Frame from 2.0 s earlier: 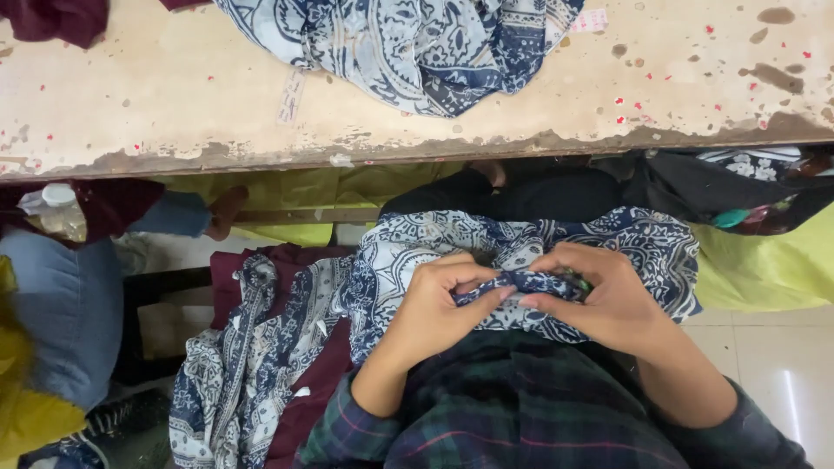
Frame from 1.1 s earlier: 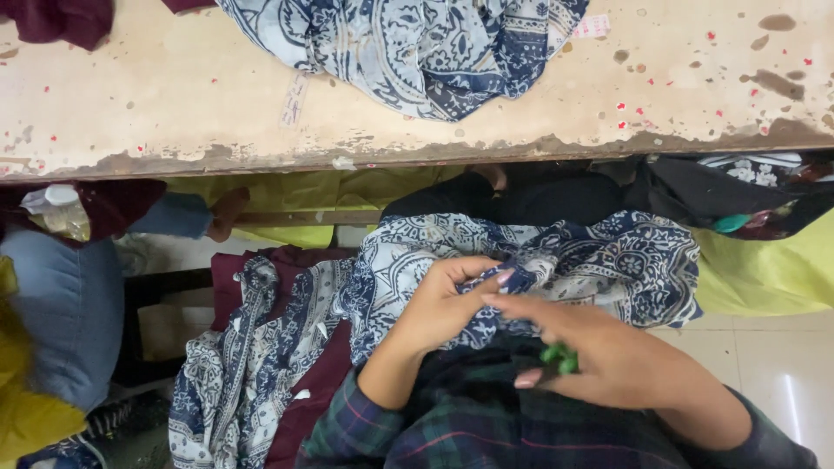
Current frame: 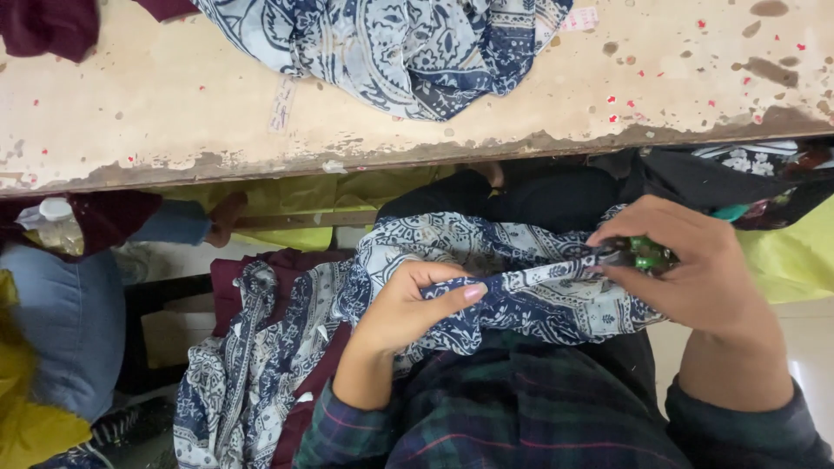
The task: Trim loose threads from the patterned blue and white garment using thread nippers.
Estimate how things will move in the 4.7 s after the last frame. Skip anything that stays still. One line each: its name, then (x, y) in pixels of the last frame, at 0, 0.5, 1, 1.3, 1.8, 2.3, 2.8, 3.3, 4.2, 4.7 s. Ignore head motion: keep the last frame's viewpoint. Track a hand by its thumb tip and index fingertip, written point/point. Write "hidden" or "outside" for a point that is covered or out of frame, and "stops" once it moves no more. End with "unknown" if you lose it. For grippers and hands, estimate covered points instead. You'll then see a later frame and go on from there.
green thread nippers: (635, 255) (634, 236) (560, 292) (557, 289) (562, 321) (558, 309) (572, 318) (571, 313) (612, 266) (575, 316)
left hand: (480, 290)/(486, 296) (477, 272)/(473, 291) (484, 263)/(439, 297) (501, 276)/(498, 307) (495, 276)/(455, 313) (501, 282)/(452, 317) (498, 283)/(453, 319) (500, 283)/(453, 320) (491, 280)/(443, 320) (489, 271)/(460, 311)
right hand: (596, 265)/(596, 243) (603, 232)/(591, 206) (537, 278)/(516, 277) (545, 276)/(522, 276) (535, 275)/(520, 289) (568, 293)/(534, 291) (531, 287)/(527, 288) (542, 276)/(536, 281) (593, 228)/(574, 234) (515, 339)/(538, 305)

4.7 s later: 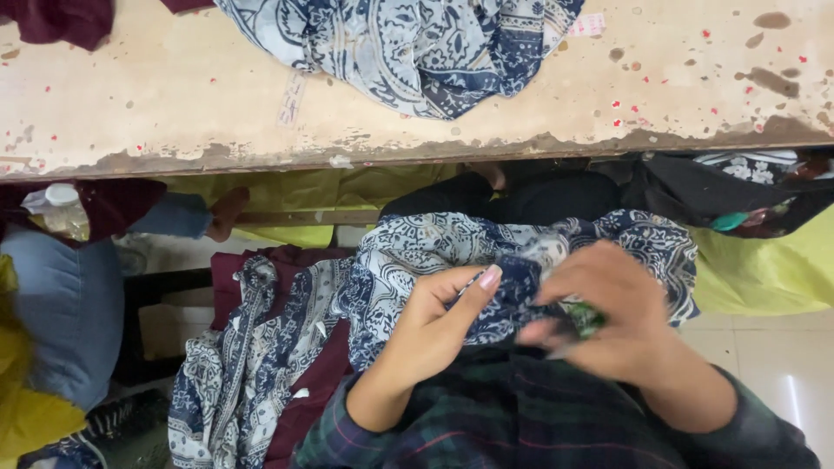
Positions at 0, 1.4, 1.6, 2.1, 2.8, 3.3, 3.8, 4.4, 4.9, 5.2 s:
green thread nippers: (577, 320) (595, 295) (598, 291) (569, 277) (602, 245) (661, 237) (693, 225) (668, 219) (664, 226) (664, 226)
left hand: (494, 274)/(464, 312) (512, 298)/(507, 299) (511, 295)/(510, 292) (488, 274)/(499, 283) (510, 287)/(504, 279) (417, 263)/(421, 284) (424, 264)/(425, 286) (461, 262)/(425, 277) (449, 255)/(413, 274) (457, 261)/(418, 276)
right hand: (517, 341)/(541, 309) (543, 282)/(544, 271) (547, 281)/(547, 266) (539, 277)/(519, 288) (561, 254)/(569, 249) (620, 250)/(608, 247) (645, 236)/(638, 229) (632, 219)/(619, 233) (627, 229)/(615, 239) (630, 231)/(618, 238)

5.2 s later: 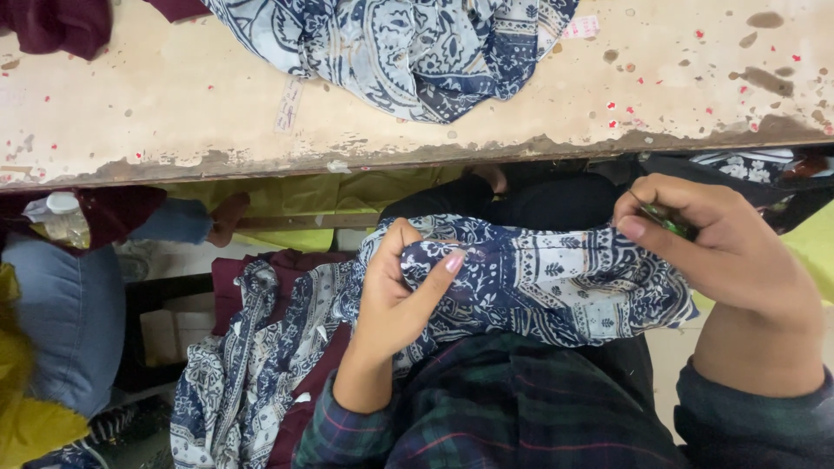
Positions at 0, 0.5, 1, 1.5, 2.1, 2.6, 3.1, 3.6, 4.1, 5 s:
blue and white patterned garment: (516, 276) (519, 277) (519, 279) (517, 277) (522, 253) (516, 263) (492, 294) (509, 304) (490, 292) (500, 291)
green thread nippers: (662, 219) (632, 235) (586, 252) (581, 246) (499, 394) (498, 400) (545, 308) (545, 252) (553, 266) (552, 281)
left hand: (456, 255)/(418, 271) (480, 268)/(443, 278) (496, 273)/(480, 285) (488, 265)/(471, 255) (524, 267)/(449, 280) (486, 321)/(480, 300) (446, 248)/(458, 260) (493, 268)/(505, 268) (492, 278)/(495, 243) (504, 286)/(466, 251)
right hand: (628, 224)/(617, 232) (600, 253)/(582, 251) (546, 261)/(548, 278) (553, 253)/(542, 248) (497, 347)/(480, 361) (496, 347)/(470, 360) (512, 285)/(493, 291) (520, 249)/(511, 240) (503, 263)/(501, 255) (514, 262)/(510, 270)

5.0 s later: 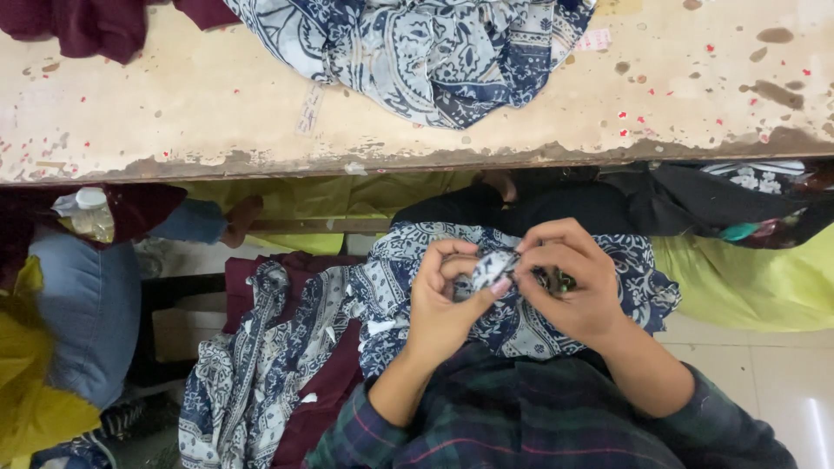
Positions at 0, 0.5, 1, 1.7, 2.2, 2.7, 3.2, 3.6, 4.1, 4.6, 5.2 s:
blue and white patterned garment: (506, 289) (497, 286) (499, 280) (509, 281) (506, 278) (491, 281) (469, 269) (464, 245) (425, 263) (437, 272) (487, 263)
green thread nippers: (556, 280) (533, 303) (517, 302) (567, 261) (564, 255) (589, 244) (599, 254) (481, 306) (712, 216) (595, 252) (486, 286)
left hand: (510, 285)/(474, 251) (487, 259)/(461, 250) (497, 262)/(462, 252) (531, 304)/(513, 250) (536, 284)/(509, 285) (438, 286)/(424, 258) (346, 298)/(349, 283) (300, 251)/(304, 236) (134, 273)/(131, 257) (155, 258)/(166, 262) (425, 327)/(412, 326)
right hand: (520, 262)/(516, 268) (506, 269)/(502, 261) (501, 260)/(505, 263) (524, 256)/(519, 253) (515, 253)/(502, 239) (561, 227)/(553, 204) (584, 269)/(573, 239) (477, 316)/(462, 275) (669, 217)/(676, 199) (711, 266)/(719, 267) (505, 291)/(478, 277)

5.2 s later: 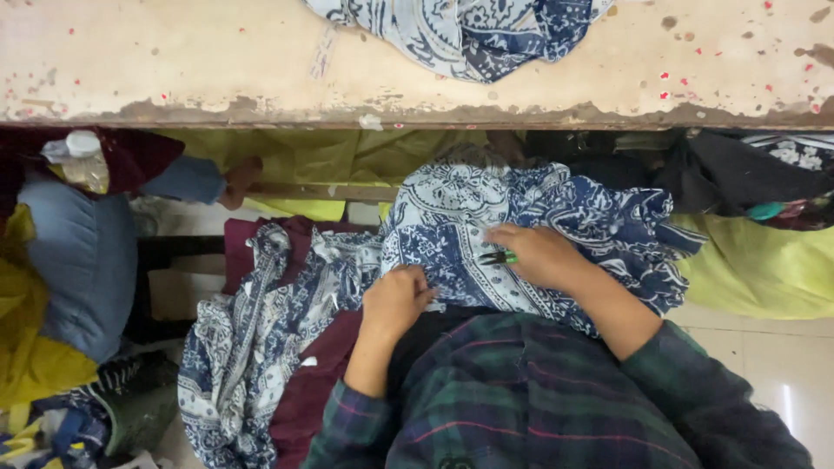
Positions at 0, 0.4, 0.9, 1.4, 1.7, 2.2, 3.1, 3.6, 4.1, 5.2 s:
blue and white patterned garment: (502, 234) (519, 235) (526, 243) (522, 240) (522, 240) (511, 250) (537, 250) (524, 238) (520, 237) (514, 244)
green thread nippers: (499, 258) (576, 258) (586, 274) (599, 295) (595, 273) (634, 329) (736, 209) (586, 313) (582, 288) (591, 322)
left hand: (434, 297)/(420, 295) (488, 289)/(485, 260) (511, 279)/(517, 298) (512, 283)/(526, 298) (523, 304)/(532, 303) (516, 340)/(508, 348) (470, 288)/(466, 291) (493, 291)/(486, 299) (490, 292)/(481, 299) (505, 308)/(491, 323)
right hand: (519, 264)/(491, 249) (538, 259)/(540, 276) (561, 285)/(565, 261) (552, 281)/(544, 295) (568, 293)/(544, 245) (562, 327)/(567, 311) (684, 199)/(670, 207) (525, 286)/(530, 274) (558, 295)/(556, 263) (534, 309)/(529, 303)

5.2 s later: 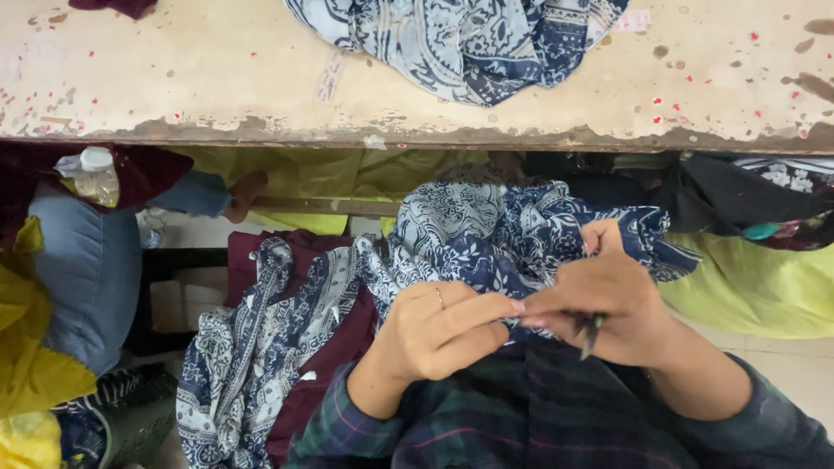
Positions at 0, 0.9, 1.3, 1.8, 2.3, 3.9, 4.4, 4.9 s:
blue and white patterned garment: (515, 254) (506, 256) (504, 258) (514, 254) (519, 250) (549, 227) (552, 305) (539, 314)
green thread nippers: (590, 331) (551, 304) (547, 308) (586, 303) (568, 309) (776, 233) hidden hidden
left hand: (506, 317)/(492, 331) (502, 319)/(491, 331) (498, 320)/(489, 329) (506, 312)/(503, 303) (488, 291)/(481, 292) (346, 261)/(377, 197) (368, 368)/(408, 343) (415, 432)/(413, 394)
right hand: (535, 319)/(530, 312) (544, 316)/(552, 284) (538, 317)/(548, 291) (551, 284)/(548, 297) (543, 291)/(535, 281) (727, 247)/(733, 201) unknown

